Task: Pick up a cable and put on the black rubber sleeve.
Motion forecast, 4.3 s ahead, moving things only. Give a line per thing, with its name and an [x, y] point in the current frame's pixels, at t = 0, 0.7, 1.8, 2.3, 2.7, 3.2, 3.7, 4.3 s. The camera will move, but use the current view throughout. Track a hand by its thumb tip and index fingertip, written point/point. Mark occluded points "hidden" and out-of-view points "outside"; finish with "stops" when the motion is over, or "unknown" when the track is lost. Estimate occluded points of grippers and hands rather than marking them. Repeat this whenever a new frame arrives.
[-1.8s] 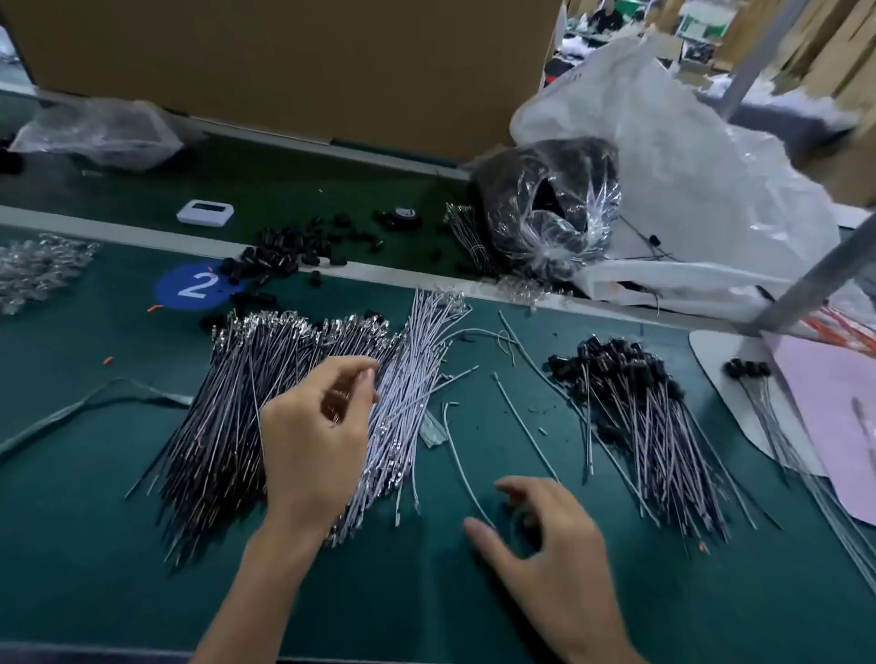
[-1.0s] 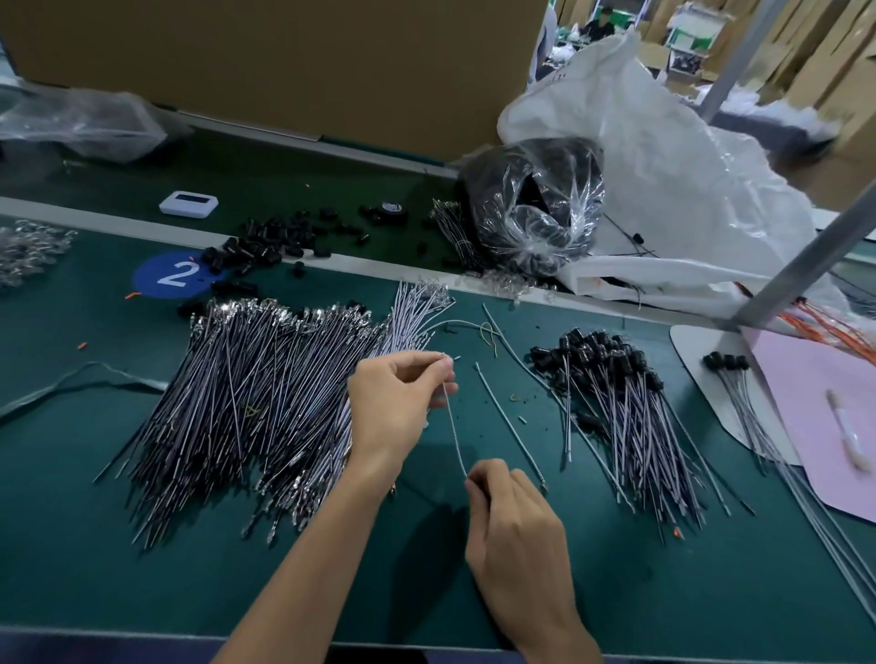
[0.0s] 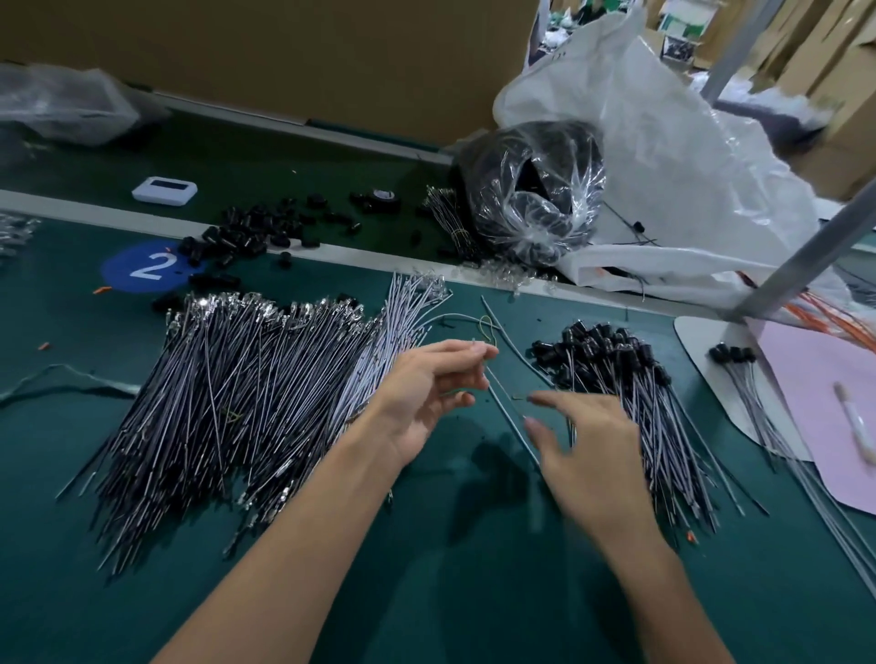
light grey cable: [508, 415] [482, 359] [485, 373] [527, 385] [529, 366] [492, 348] [486, 346] [520, 331]
black cable: hidden hidden hidden [490, 293] [526, 349] [529, 398] [524, 398] [515, 327]
left hand: [489, 354]/[502, 357] [475, 335]/[493, 348] [315, 338]/[326, 333] [503, 375]/[519, 379] [502, 413]/[522, 425] [491, 325]/[489, 313] [480, 328]/[477, 316] [445, 301]/[449, 292]
right hand: [528, 420]/[526, 396] [484, 366]/[472, 360] [495, 363]/[486, 363] [515, 326]/[506, 326] [525, 320]/[515, 322] [485, 340]/[478, 344] [484, 347]/[477, 350] [525, 336]/[519, 334]

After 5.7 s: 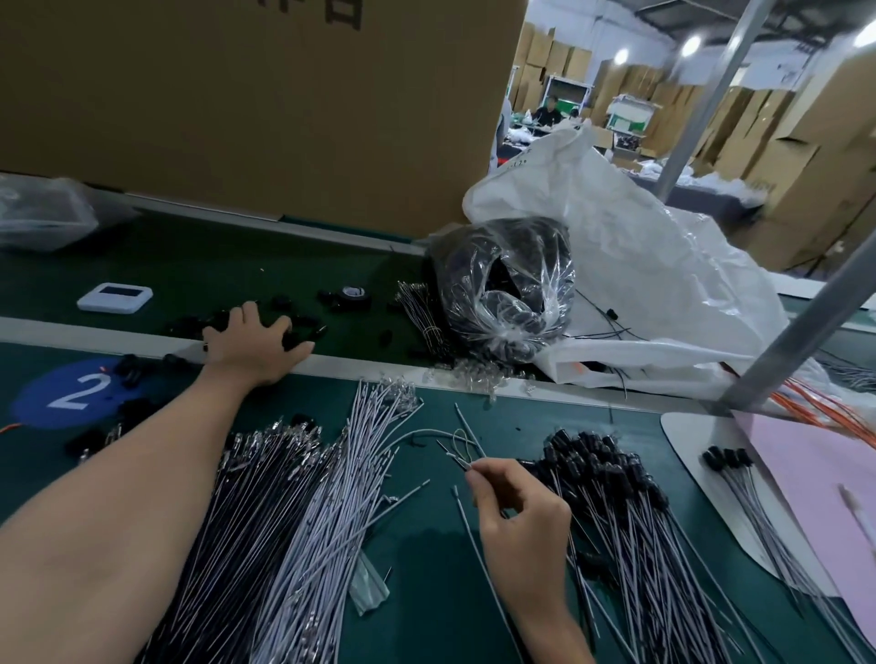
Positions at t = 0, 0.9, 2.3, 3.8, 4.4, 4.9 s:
light grey cable: [465, 467] [524, 441] [483, 460] [466, 475] [451, 469] [446, 476]
black cable: [458, 464] [518, 435] [475, 457] [463, 480] [448, 474] [443, 477]
black rubber sleeve: hidden [441, 434] [443, 472] [446, 475] [416, 456] [418, 462]
handful of black rubber sleeves: [253, 335] [410, 466] [419, 621] stops
left hand: [311, 342]/[283, 326] [449, 431]/[433, 454] [440, 482]/[465, 465] [448, 486]/[452, 462] [404, 460]/[404, 441] [406, 462]/[409, 444]
right hand: [468, 477]/[462, 475] [526, 447]/[525, 445] [486, 457]/[486, 459] [460, 474]/[463, 478] [462, 474]/[460, 474] [458, 481]/[455, 481]

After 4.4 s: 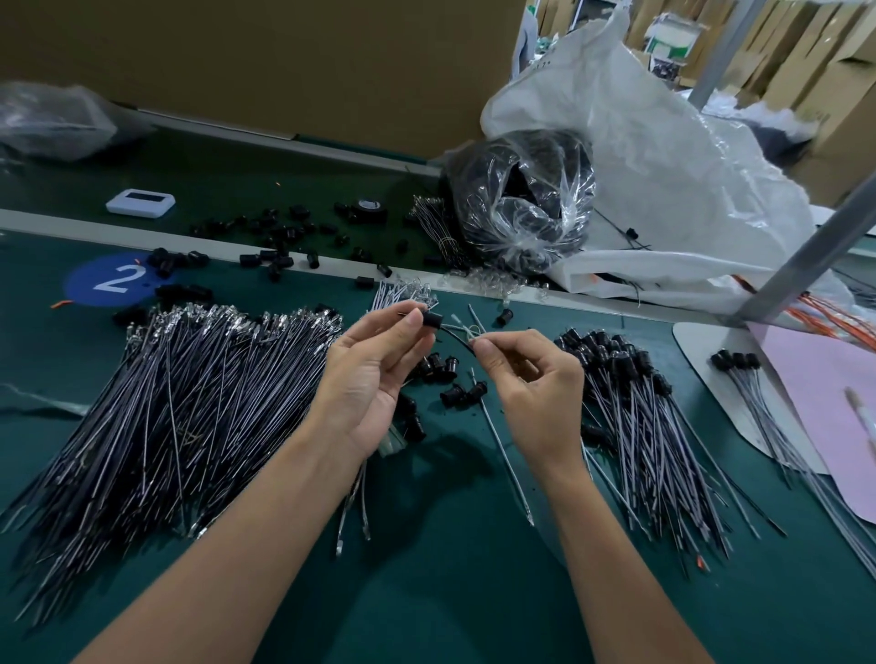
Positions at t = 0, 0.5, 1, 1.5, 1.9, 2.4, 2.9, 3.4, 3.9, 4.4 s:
light grey cable: [464, 338] [459, 345] [471, 348] [449, 335] [467, 344] [423, 309] [511, 417] [485, 414] [476, 398] [474, 395]
black cable: [461, 342] [457, 347] [439, 329] [444, 333] [433, 325] [420, 315] [511, 417] [482, 414] hidden hidden
black rubber sleeve: [431, 319] [433, 325] [457, 339] [464, 344] [463, 348] [493, 332] [484, 327] [445, 319] [451, 345] [449, 338]
left hand: [420, 322]/[420, 306] [422, 324]/[425, 308] [442, 339]/[436, 310] [452, 342]/[458, 328] [457, 338]/[462, 333] [363, 293]/[365, 292] [449, 322]/[456, 306] [453, 332]/[455, 310] [455, 327]/[453, 309] [436, 317]/[444, 308]
right hand: [474, 343]/[472, 342] [470, 351]/[468, 349] [476, 345]/[475, 348] [470, 351]/[473, 338] [460, 355]/[462, 338] [486, 345]/[497, 333] [491, 339]/[490, 313] [453, 358]/[444, 366] stops

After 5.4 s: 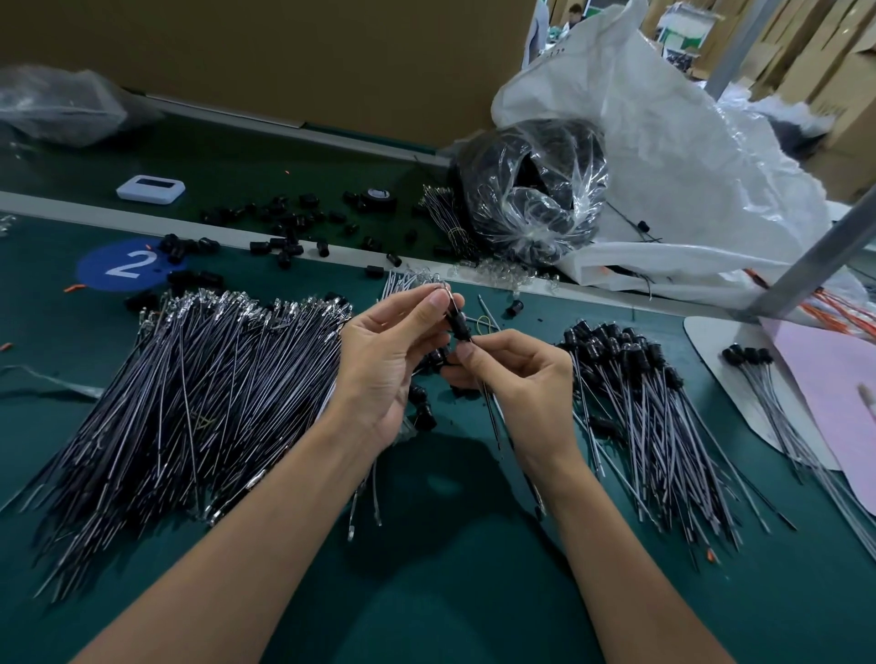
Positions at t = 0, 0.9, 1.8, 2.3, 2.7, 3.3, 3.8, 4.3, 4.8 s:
light grey cable: [489, 394] [484, 405] [490, 408] [477, 395] [469, 398] [439, 436] [410, 436] [395, 423] [403, 420]
black cable: [485, 397] [480, 405] [487, 408] [475, 394] [466, 398] [438, 436] [404, 435] hidden hidden
black rubber sleeve: [457, 324] [458, 329] [469, 310] [456, 301] [452, 296] [459, 334] [448, 332] [464, 330] [474, 346]
left hand: [445, 301]/[451, 292] [461, 311]/[461, 300] [479, 319]/[468, 293] [476, 320]/[472, 299] [469, 312]/[466, 291] [466, 355]/[464, 336] [451, 332]/[452, 322] [465, 345]/[472, 324] [470, 355]/[476, 337]
right hand: [458, 346]/[457, 346] [453, 348]/[451, 344] [467, 339]/[459, 339] [454, 349]/[451, 349] [446, 354]/[444, 359] [524, 291]/[513, 293] [525, 282]/[526, 288] [487, 334]/[484, 325] [489, 348]/[483, 334]

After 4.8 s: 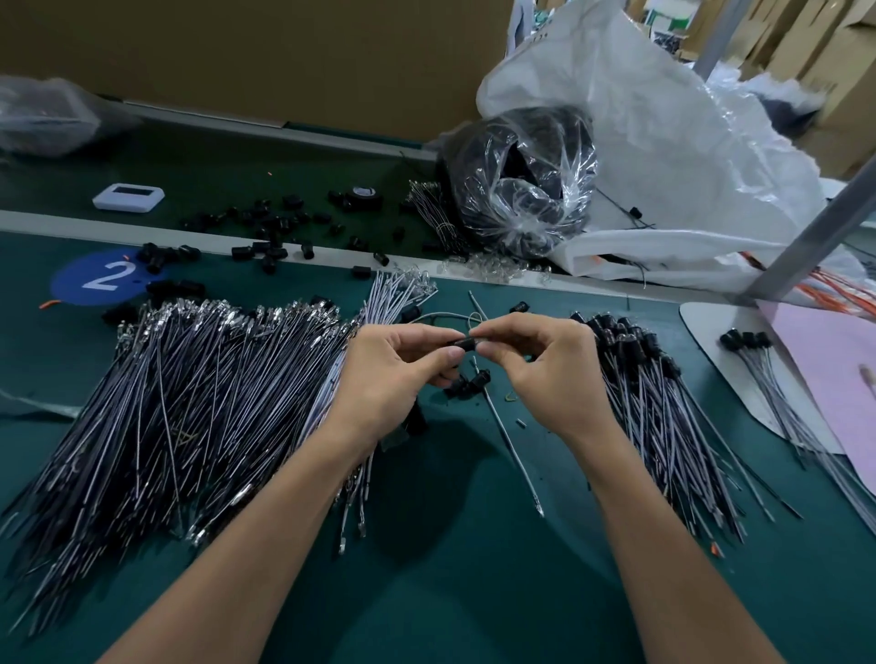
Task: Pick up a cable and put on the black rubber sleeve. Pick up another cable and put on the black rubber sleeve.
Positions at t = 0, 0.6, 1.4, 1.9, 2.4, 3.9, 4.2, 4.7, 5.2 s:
light grey cable: [394, 424] [404, 420] [487, 412] [593, 419] hidden hidden hidden hidden hidden
black rubber sleeve: [464, 345] [474, 353] [568, 317] [579, 325] hidden hidden hidden hidden hidden
light grey cable: [506, 435] [506, 435] [506, 435] [506, 435] [504, 433] [542, 406] [526, 390] [548, 396] [572, 421]
black cable: hidden hidden hidden hidden hidden [504, 349] [526, 406] [547, 415] [571, 428]
left hand: [460, 355]/[465, 336] [467, 362]/[475, 338] [451, 303]/[481, 324] [364, 269]/[408, 293] [367, 273]/[404, 293] [459, 339]/[487, 332] [490, 388]/[521, 384] [501, 396]/[542, 401] [472, 348]/[451, 336]
right hand: [479, 346]/[472, 332] [485, 359]/[478, 334] [577, 303]/[559, 307] [592, 329]/[585, 307] [480, 385]/[492, 403] [505, 340]/[502, 341] [520, 332]/[509, 331] [522, 324]/[519, 325] [533, 329]/[533, 333]

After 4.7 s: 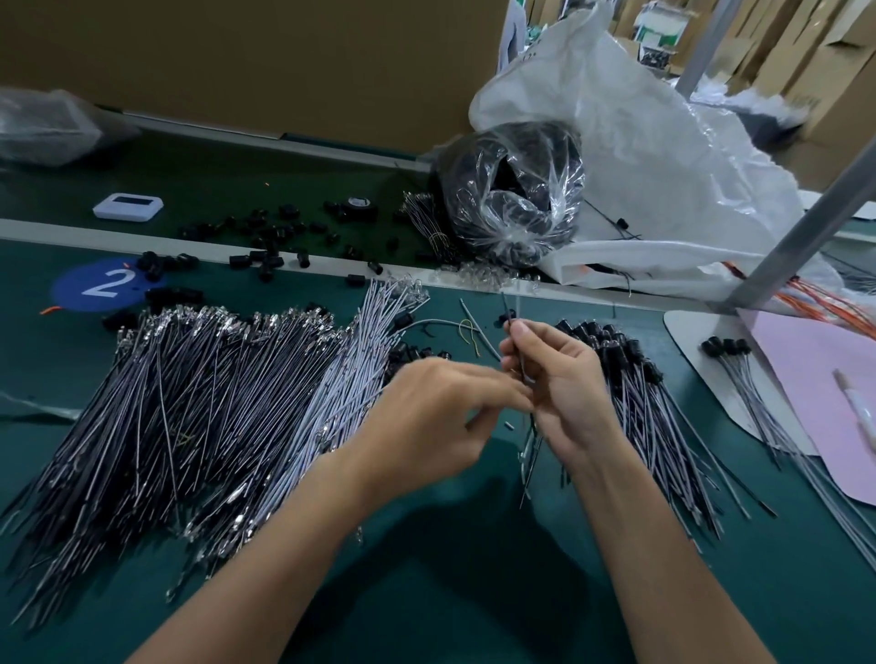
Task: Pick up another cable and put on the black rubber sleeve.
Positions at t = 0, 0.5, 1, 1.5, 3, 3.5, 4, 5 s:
light grey cable: [528, 397] [552, 421] [547, 432] [547, 436] [540, 441] [536, 440] [537, 444] [516, 425]
black cable: [532, 418] [556, 431] [554, 452] [554, 456] [548, 461] [547, 491] [548, 497] [514, 428]
black rubber sleeve: hidden [449, 358] [435, 314] [455, 328] [444, 326] [463, 341] [470, 353] [544, 313]
left hand: [488, 399]/[526, 404] [462, 353]/[442, 342] [436, 322]/[438, 302] [456, 338]/[459, 312] [431, 328]/[435, 309] [452, 338]/[455, 323] [464, 342]/[467, 337] [371, 264]/[426, 283]
right hand: [508, 330]/[505, 331] [520, 335]/[519, 339] [493, 341]/[492, 347] [492, 343]/[492, 347] [485, 350]/[486, 345] [471, 353]/[475, 348] [464, 360]/[472, 343] [542, 315]/[529, 311]

